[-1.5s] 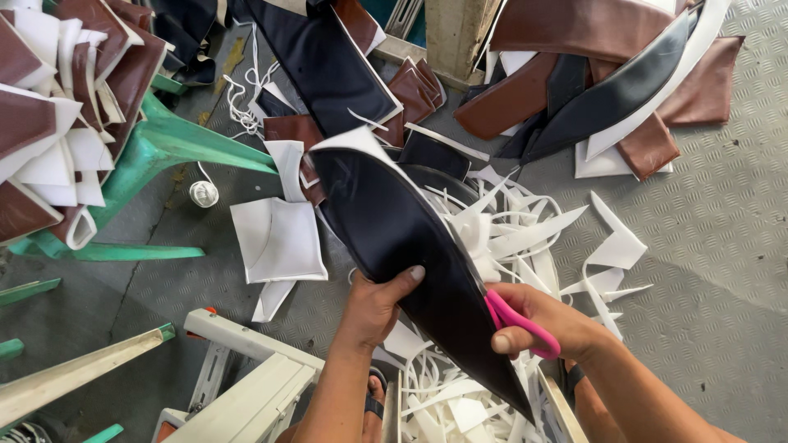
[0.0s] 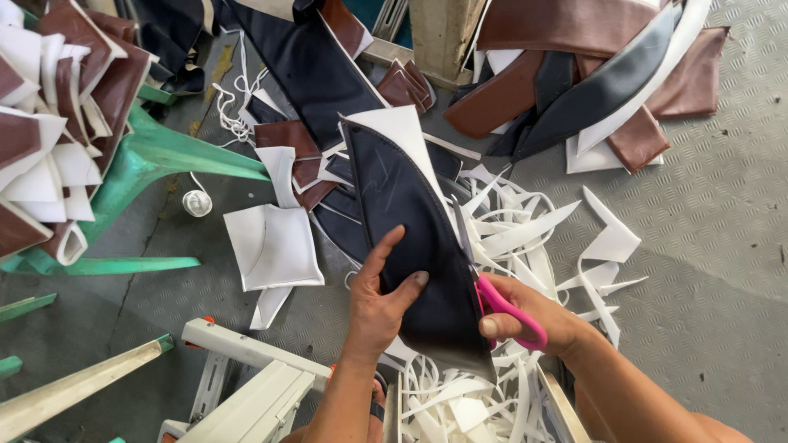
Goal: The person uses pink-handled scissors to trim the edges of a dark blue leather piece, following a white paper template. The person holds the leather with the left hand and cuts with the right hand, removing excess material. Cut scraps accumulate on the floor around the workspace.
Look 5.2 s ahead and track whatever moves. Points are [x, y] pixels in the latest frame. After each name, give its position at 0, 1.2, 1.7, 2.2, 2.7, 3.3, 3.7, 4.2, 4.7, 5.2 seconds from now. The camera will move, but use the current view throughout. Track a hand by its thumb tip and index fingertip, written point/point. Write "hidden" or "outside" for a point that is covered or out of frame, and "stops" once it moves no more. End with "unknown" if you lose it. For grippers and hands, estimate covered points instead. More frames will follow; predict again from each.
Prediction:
pink-handled scissors: [481, 285] [482, 292] [485, 288] [487, 282] [490, 277] [499, 270] [500, 270] [507, 269] [511, 267] [513, 264]
dark blue leather piece with white backing: [412, 246] [415, 252] [419, 253] [423, 246] [431, 252] [444, 272] [441, 279] [441, 295] [438, 308] [441, 317]
left hand: [424, 278]/[404, 229] [419, 271]/[399, 229] [428, 281]/[414, 236] [425, 294]/[421, 248] [428, 306]/[433, 262] [426, 328]/[443, 284] [421, 335]/[443, 295] [417, 346]/[444, 310] [415, 353]/[445, 319] [413, 358]/[447, 325]
right hand: [486, 327]/[457, 303] [473, 326]/[457, 313] [476, 318]/[477, 315] [482, 311]/[480, 311] [484, 306]/[479, 303] [502, 301]/[491, 296] [493, 303]/[485, 293] [496, 304]/[493, 292] [501, 302]/[501, 291] [502, 299]/[503, 287]

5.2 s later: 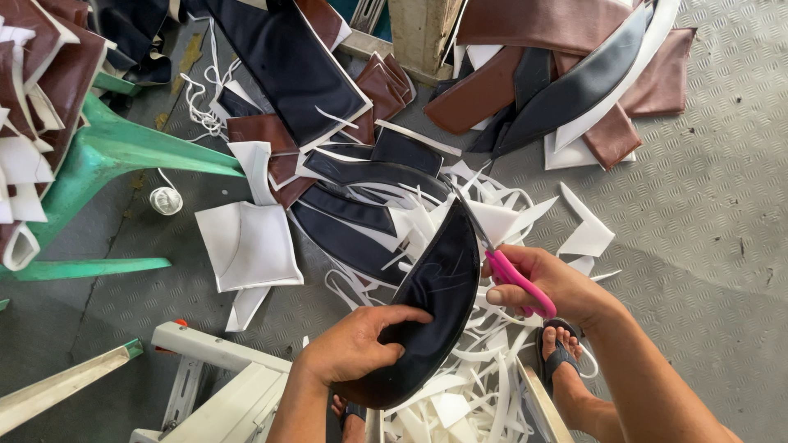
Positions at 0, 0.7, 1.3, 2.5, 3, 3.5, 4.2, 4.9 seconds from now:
pink-handled scissors: [497, 258] [522, 239] [515, 246] [450, 323] stops
dark blue leather piece with white backing: [425, 314] [456, 343] [446, 258] [333, 257] [329, 250] [330, 251] [352, 253] [361, 252]
left hand: [397, 356]/[431, 321] [412, 375]/[440, 365] [447, 296]/[484, 292] [339, 255]/[329, 231] [339, 255]/[327, 231] [340, 254]/[329, 230] [355, 262]/[346, 231] [369, 268]/[358, 233]
right hand: [487, 295]/[486, 282] [502, 259]/[502, 247] [481, 262]/[482, 242] [456, 371]/[440, 339] [467, 371]/[443, 348] [455, 365]/[444, 347] [458, 362]/[446, 347] [450, 358]/[442, 344]

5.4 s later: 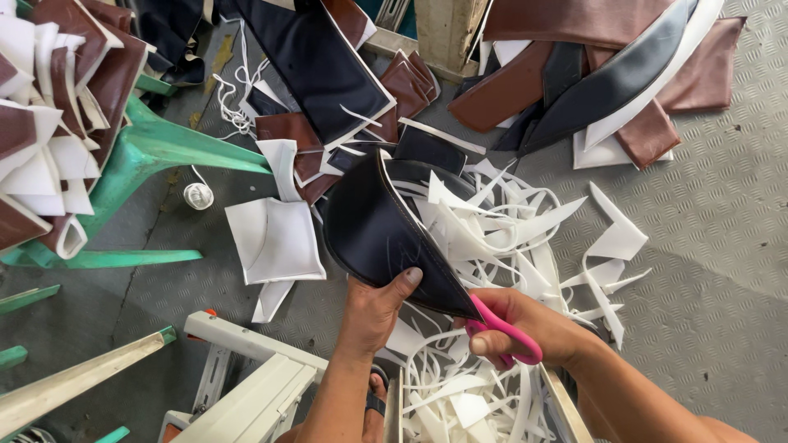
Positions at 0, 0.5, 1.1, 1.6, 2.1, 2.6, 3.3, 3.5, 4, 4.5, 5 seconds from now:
pink-handled scissors: [484, 314] [487, 305] [496, 317] [492, 310] [493, 304] [495, 299] [489, 308] [491, 309] [494, 304] [498, 299] [497, 296]
dark blue leather piece with white backing: [384, 234] [411, 249] [378, 240] [386, 244] [399, 246] [411, 247] [368, 237] [393, 250] [400, 249] [410, 250] [420, 253]
left hand: [416, 272]/[412, 246] [438, 283]/[431, 248] [373, 250]/[364, 223] [376, 256]/[374, 235] [399, 263]/[393, 241] [416, 273]/[414, 249] [374, 255]/[374, 237] [378, 256]/[376, 238] [396, 264]/[396, 246] [415, 272]/[419, 257] [429, 280]/[432, 261]
right hand: [474, 346]/[462, 329] [484, 334]/[452, 313] [511, 364]/[461, 328] [481, 349]/[483, 333] [483, 346]/[468, 324] [484, 340]/[460, 314] [479, 353]/[460, 322] [479, 355]/[466, 328] [484, 348]/[480, 326] [488, 343]/[467, 314] [482, 338]/[466, 310]

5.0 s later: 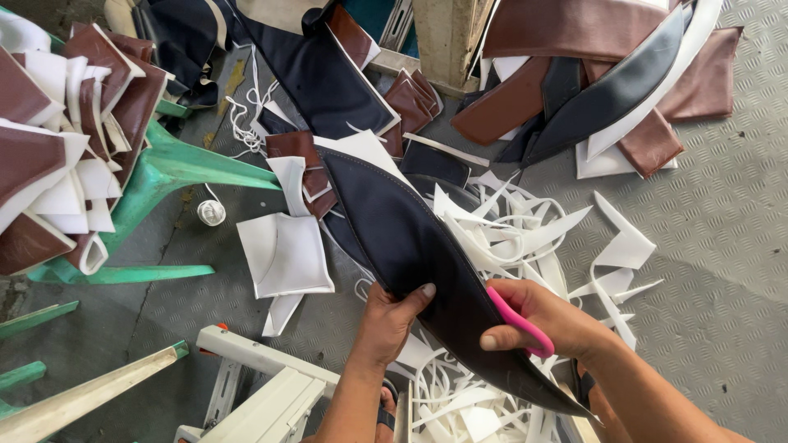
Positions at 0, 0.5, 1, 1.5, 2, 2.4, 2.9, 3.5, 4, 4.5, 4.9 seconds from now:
pink-handled scissors: [497, 302] [487, 309] [487, 302] [490, 296] [493, 296] [492, 295] [474, 314] [474, 307] [477, 307] [478, 307] [485, 312]
dark blue leather piece with white backing: [421, 261] [408, 266] [418, 271] [431, 272] [433, 267] [435, 279] [418, 279] [426, 285] [426, 300] [423, 307] [423, 320]
left hand: [430, 287]/[433, 269] [405, 266]/[399, 246] [424, 277]/[420, 255] [437, 290]/[434, 263] [435, 293]/[434, 266] [435, 304]/[433, 265] [412, 280]/[402, 244] [423, 296]/[418, 257] [425, 307]/[426, 253] [423, 316]/[429, 257] [421, 323]/[430, 261]
right hand: [484, 343]/[468, 317] [477, 355]/[461, 327] [478, 344]/[458, 314] [495, 338]/[466, 307] [486, 335]/[486, 321] [490, 330]/[482, 317] [474, 354]/[458, 335] [474, 343]/[458, 326] [477, 344]/[467, 326] [475, 340]/[466, 324] [475, 345]/[479, 334]

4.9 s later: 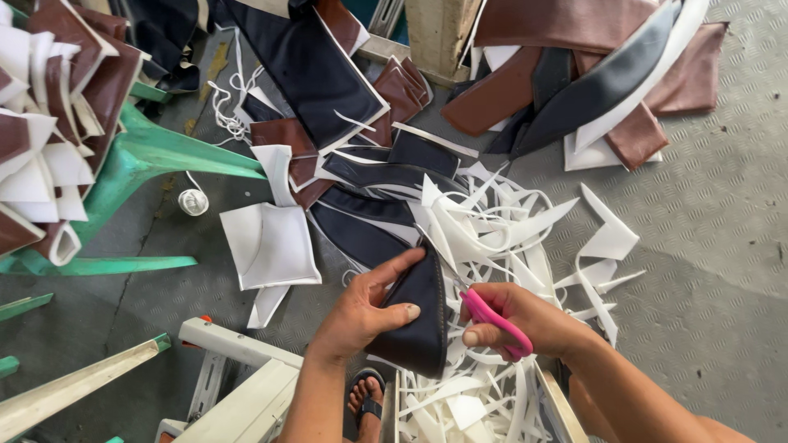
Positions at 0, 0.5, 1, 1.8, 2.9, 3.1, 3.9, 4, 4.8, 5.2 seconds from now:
pink-handled scissors: [475, 303] [697, 266] [727, 366] hidden [454, 328] [444, 311] [442, 312] [443, 313] [448, 307] [454, 300]
dark blue leather piece with white backing: [416, 314] [574, 183] [630, 30] stops
dark blue leather piece with white backing: [356, 235] [356, 235] [356, 235] [327, 205] [236, 249] [222, 259] [238, 244] [241, 243] [282, 251] [308, 246]
left hand: [411, 315]/[421, 252] [539, 156]/[549, 141] [403, 247]/[373, 221] [373, 226]/[372, 241] [336, 236]/[312, 213] [336, 237]/[317, 219] [333, 232]/[315, 216] [339, 232]/[320, 216] [368, 241]/[348, 219] [384, 247]/[365, 227]
right hand: [465, 336]/[469, 325] [647, 246]/[670, 236] [717, 327]/[727, 313] [708, 377]/[727, 352] [452, 373]/[444, 348] [434, 351]/[430, 327] [433, 346]/[431, 334] [433, 345]/[432, 333] [437, 338]/[436, 328] [449, 329]/[434, 317]

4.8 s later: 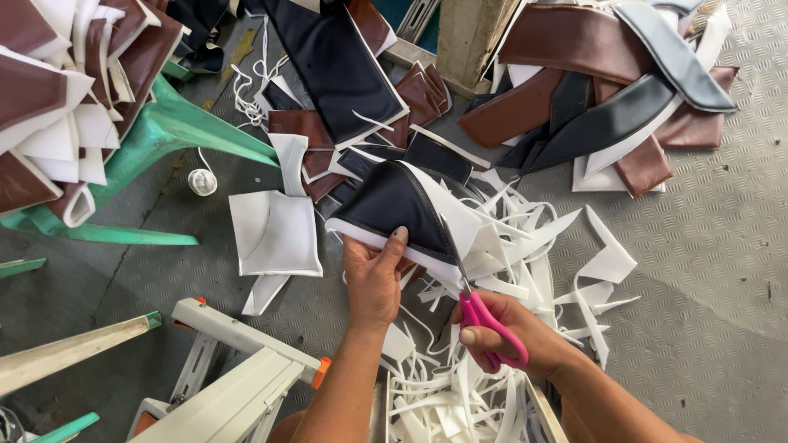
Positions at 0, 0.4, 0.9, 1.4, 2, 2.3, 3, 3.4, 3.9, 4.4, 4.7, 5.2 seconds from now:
pink-handled scissors: [473, 305] [481, 298] [486, 292] [489, 286] [493, 280] [495, 285] [494, 319] [480, 311] [478, 314] [488, 307] [485, 309] [497, 311]
dark blue leather piece with white backing: [398, 215] [409, 214] [416, 225] [422, 226] [426, 229] [427, 230] [398, 231] [389, 222] [379, 212] [400, 233] [404, 233] [394, 224]
left hand: [401, 232]/[381, 208] [415, 240]/[397, 218] [428, 247]/[417, 223] [433, 258]/[425, 231] [438, 276]/[442, 257] [437, 279]/[441, 263] [397, 244]/[390, 210] [387, 242]/[383, 212] [393, 243]/[383, 212] [405, 248]/[396, 217] [376, 240]/[381, 214] [400, 247]/[392, 216]
right hand: [462, 333]/[457, 324] [477, 324]/[457, 314] [487, 316]/[470, 315] [492, 305]/[481, 314] [507, 298]/[487, 315] [509, 301]/[481, 307] [510, 361]/[480, 344] [473, 354]/[463, 322] [486, 352]/[465, 336] [481, 337]/[474, 326] [482, 342]/[474, 328] [489, 340]/[449, 304]

